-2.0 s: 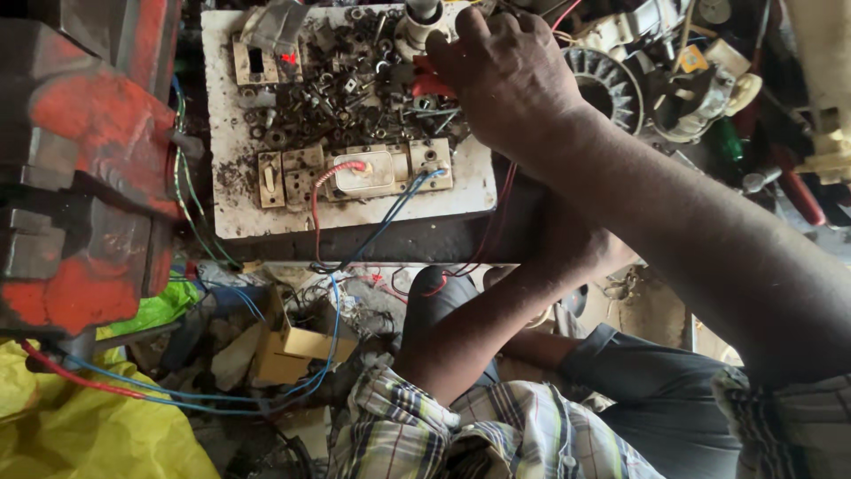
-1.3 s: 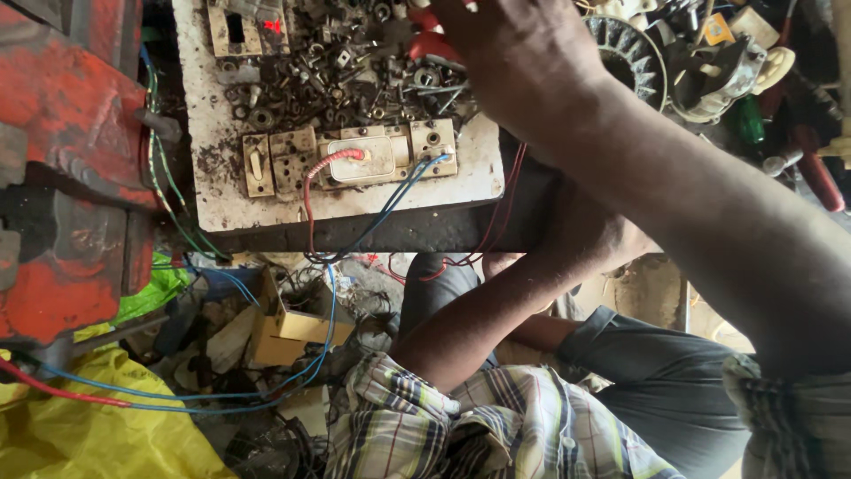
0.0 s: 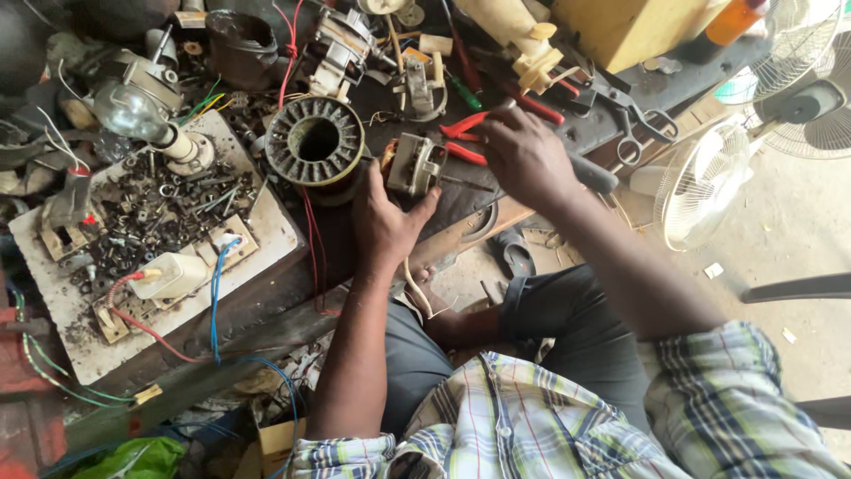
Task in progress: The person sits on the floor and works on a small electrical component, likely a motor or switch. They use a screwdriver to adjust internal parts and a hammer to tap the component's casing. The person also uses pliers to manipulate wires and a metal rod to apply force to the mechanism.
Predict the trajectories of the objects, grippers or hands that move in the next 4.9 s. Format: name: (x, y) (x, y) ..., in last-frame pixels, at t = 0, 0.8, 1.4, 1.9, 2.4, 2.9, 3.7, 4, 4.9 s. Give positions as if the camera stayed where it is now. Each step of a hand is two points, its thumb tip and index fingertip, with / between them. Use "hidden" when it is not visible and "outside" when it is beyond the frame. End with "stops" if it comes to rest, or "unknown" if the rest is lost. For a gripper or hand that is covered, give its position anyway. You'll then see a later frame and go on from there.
small electric motor with shaft: (414, 166) (423, 180) (414, 189) (419, 186) (430, 186) (426, 181) stops
long-nose pliers with dark red handles: (524, 97) (524, 97) (524, 97) (524, 97) (524, 97) (522, 106) (566, 77) (596, 171) (494, 286)
left hand: (438, 191)/(378, 155) (456, 220)/(389, 184) (440, 255)/(386, 209) (426, 249)/(404, 217) (441, 213)/(407, 150) (437, 211)/(399, 150) (435, 207)/(396, 147) (425, 201)/(390, 152) (430, 197)/(391, 154)
right hand: (477, 156)/(474, 135) (466, 177)/(456, 158) (408, 228)/(439, 160) (431, 223)/(440, 153) (459, 195)/(426, 145) (537, 118)/(539, 94) (626, 80)/(590, 90) (588, 245)/(581, 212) (506, 325)/(494, 309)

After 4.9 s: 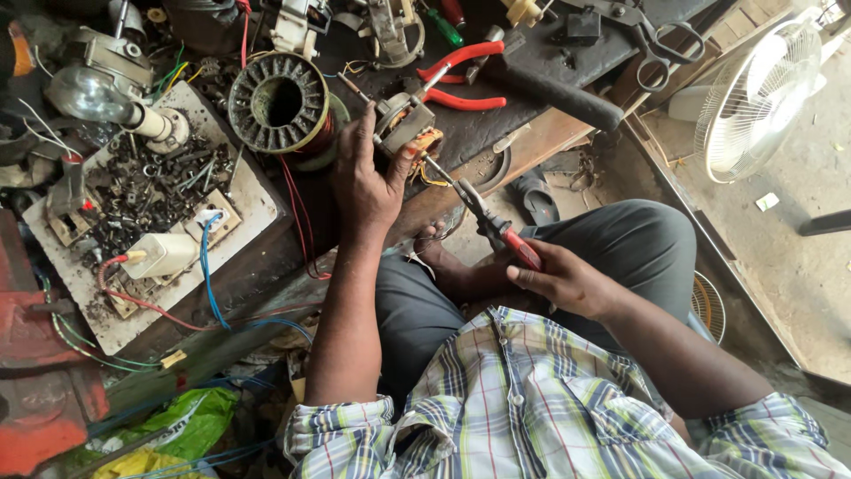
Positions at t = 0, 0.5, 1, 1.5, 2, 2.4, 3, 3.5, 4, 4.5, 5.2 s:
long-nose pliers with dark red handles: (503, 234) (500, 232) (504, 232) (510, 238) (516, 241) (519, 247) (524, 252) (523, 253) (569, 235) (486, 23) (486, 23)
right hand: (511, 274)/(502, 258) (508, 268)/(500, 257) (512, 277)/(496, 254) (518, 281)/(505, 258) (524, 286)/(511, 264) (528, 291)/(515, 270) (537, 298)/(521, 276) (536, 299)/(518, 269) (575, 275)/(572, 250) (485, 103)/(501, 59) (431, 186)/(453, 151)

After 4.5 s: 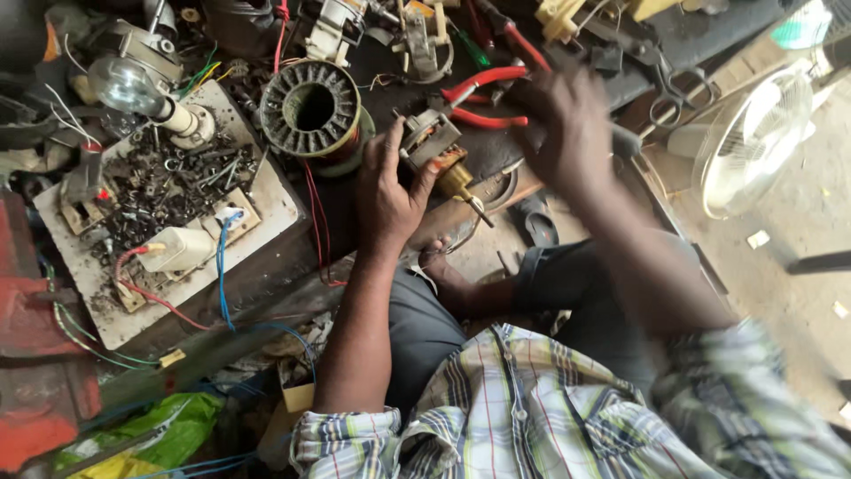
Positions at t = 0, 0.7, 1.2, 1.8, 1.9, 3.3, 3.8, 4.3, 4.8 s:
left hand: (441, 161)/(398, 115) (445, 162)/(402, 119) (448, 163)/(403, 118) (450, 164)/(399, 121) (451, 167)/(386, 116) (446, 171)/(402, 134) stops
right hand: (508, 125)/(528, 85) (448, 202)/(473, 169) (450, 203)/(478, 173) (455, 206)/(480, 176) (456, 206)/(480, 176) (448, 204)/(463, 178) (448, 198)/(477, 174) stops

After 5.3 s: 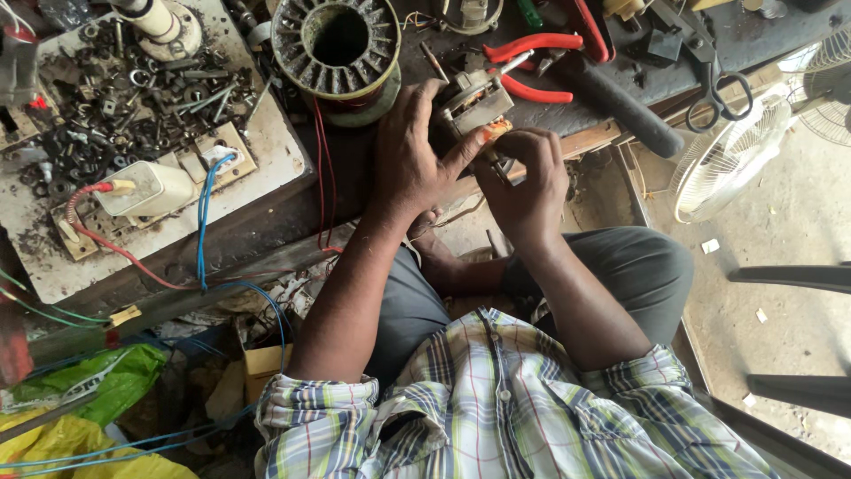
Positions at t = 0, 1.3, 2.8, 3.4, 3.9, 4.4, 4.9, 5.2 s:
small electric motor with shaft: (477, 105) (473, 115) (482, 102) (484, 96) (496, 105) (490, 107) (487, 112) (485, 114)
flat metal file: (672, 19) (672, 19) (678, 33) (722, 19) (637, 169) (524, 92) (528, 61) (518, 56)
left hand: (487, 133)/(440, 79) (481, 97)/(469, 74) (496, 85)/(491, 78) (493, 68)/(487, 71) (507, 66)/(495, 69) (497, 73)/(493, 78) (496, 75)/(491, 81) (495, 80)/(490, 85)
right hand: (478, 162)/(504, 140) (450, 228)/(478, 149) (704, 45)/(715, 31) (727, 67)/(733, 56) (634, 209)/(634, 197) (539, 140)/(546, 104) (542, 119)/(550, 83) (537, 118)/(542, 82)

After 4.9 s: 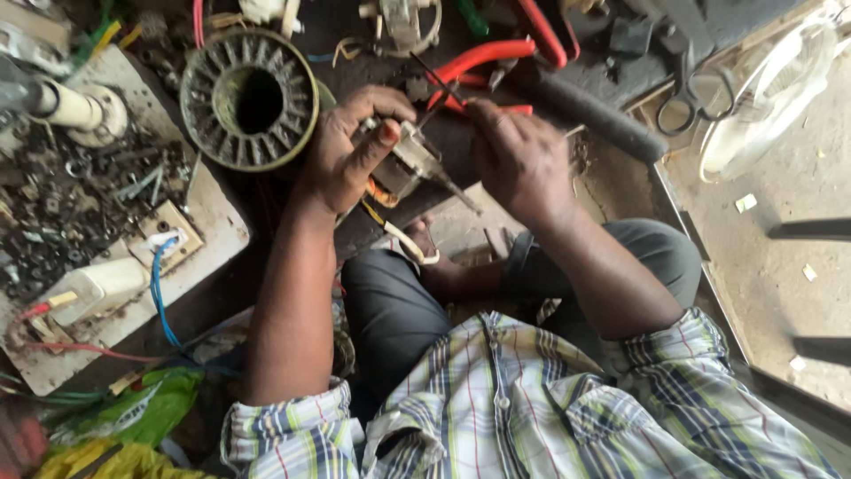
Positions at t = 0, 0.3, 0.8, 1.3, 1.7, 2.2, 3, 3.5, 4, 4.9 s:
flat metal file: (445, 88) (432, 85) (444, 124) (443, 111) (445, 124) (439, 95) (430, 115) (431, 113) (422, 92) (446, 111)
right hand: (476, 142)/(473, 109) (469, 143)/(463, 109) (465, 151)/(459, 124) (460, 150)/(457, 120) (463, 153)/(455, 125) (464, 137)/(457, 109) (471, 150)/(457, 119) (466, 146)/(454, 117) (470, 139)/(453, 109) (475, 140)/(466, 120)

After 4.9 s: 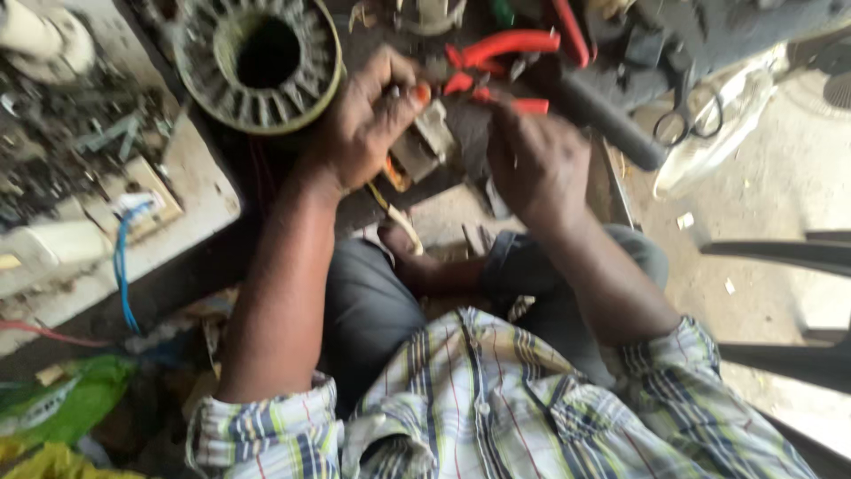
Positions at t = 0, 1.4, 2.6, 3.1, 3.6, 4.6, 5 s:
flat metal file: (479, 93) (461, 125) (510, 54) (496, 50) (502, 74) (479, 91) (467, 103)
left hand: (421, 91)/(411, 99) (415, 91)/(406, 80) (420, 102)/(413, 91) (424, 101)/(418, 93) (419, 114)/(410, 94) (415, 107)/(410, 91) (416, 106)/(410, 94)
right hand: (496, 129)/(492, 107) (480, 152)/(484, 134) (494, 88)/(488, 89) (488, 86)/(477, 97) (516, 137)/(521, 94) (499, 156)/(484, 102) (499, 158)/(481, 102)

